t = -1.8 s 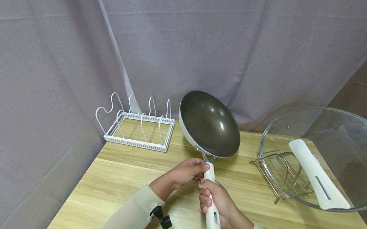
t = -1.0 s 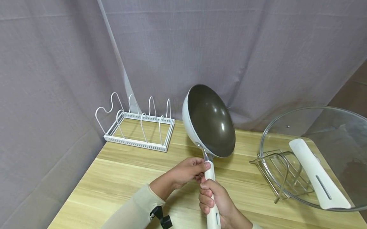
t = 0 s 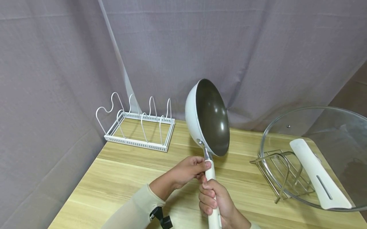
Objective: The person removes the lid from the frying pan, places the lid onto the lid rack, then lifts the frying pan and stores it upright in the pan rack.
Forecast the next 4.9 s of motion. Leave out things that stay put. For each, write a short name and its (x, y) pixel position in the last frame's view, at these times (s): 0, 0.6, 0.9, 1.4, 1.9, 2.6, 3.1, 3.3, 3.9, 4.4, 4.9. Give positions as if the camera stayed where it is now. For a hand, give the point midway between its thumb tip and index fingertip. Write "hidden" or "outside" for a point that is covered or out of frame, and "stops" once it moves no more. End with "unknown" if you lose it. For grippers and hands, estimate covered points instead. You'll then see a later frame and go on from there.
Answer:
white frying pan: (207, 121) (207, 120) (207, 119) (206, 118) (206, 117) (208, 115) (208, 116) (209, 116) (207, 114) (206, 113) (205, 112)
left hand: (217, 168) (218, 167) (218, 167) (217, 167) (218, 167) (217, 166) (217, 166) (218, 166) (216, 164) (216, 163) (214, 159)

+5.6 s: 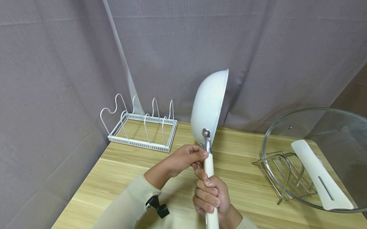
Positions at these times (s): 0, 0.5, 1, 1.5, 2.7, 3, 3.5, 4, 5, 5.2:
white frying pan: (208, 111) (207, 111) (205, 110) (205, 109) (200, 108) (200, 108) (199, 106) (197, 105) (195, 103) (195, 102)
left hand: (213, 156) (213, 156) (211, 155) (211, 154) (207, 153) (206, 153) (205, 151) (203, 151) (202, 148) (201, 148)
right hand: (213, 181) (213, 180) (211, 180) (211, 180) (207, 178) (206, 178) (205, 176) unknown

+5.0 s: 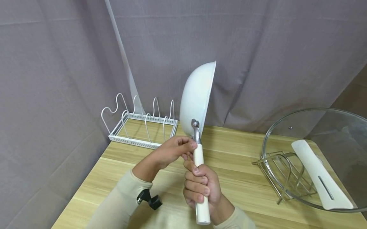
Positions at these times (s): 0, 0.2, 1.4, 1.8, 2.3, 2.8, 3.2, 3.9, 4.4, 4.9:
white frying pan: (196, 102) (196, 101) (192, 99) (191, 99) (191, 97) (190, 96) (190, 96) (190, 94) stops
left hand: (202, 148) (202, 147) (198, 145) (198, 145) (197, 143) (196, 143) (196, 143) (194, 141) stops
right hand: (203, 171) (203, 171) (198, 168) (198, 167) (196, 166) (196, 165) (196, 165) (195, 164) (193, 162) (192, 162)

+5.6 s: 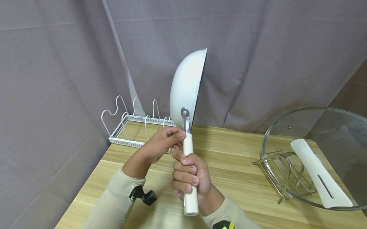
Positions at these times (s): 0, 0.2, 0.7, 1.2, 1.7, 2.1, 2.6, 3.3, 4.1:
white frying pan: (186, 90) (186, 89) (187, 88) (186, 86) (186, 83) (186, 82) (186, 81) (183, 79) (180, 77)
left hand: (191, 139) (191, 138) (190, 138) (191, 136) (192, 134) (192, 133) (192, 131) (189, 130) (187, 129)
right hand: (191, 161) (191, 161) (191, 160) (191, 158) (191, 157) (192, 156) (192, 156) (190, 155) (186, 155)

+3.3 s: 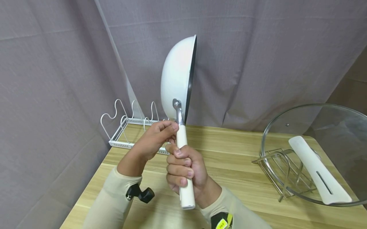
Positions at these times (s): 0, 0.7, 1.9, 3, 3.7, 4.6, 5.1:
white frying pan: (178, 80) (174, 79) (170, 78) (168, 78) stops
left hand: (186, 131) (184, 130) (180, 129) (177, 129) (174, 128) stops
right hand: (186, 155) (182, 155) (178, 154) (175, 154) (171, 153) stops

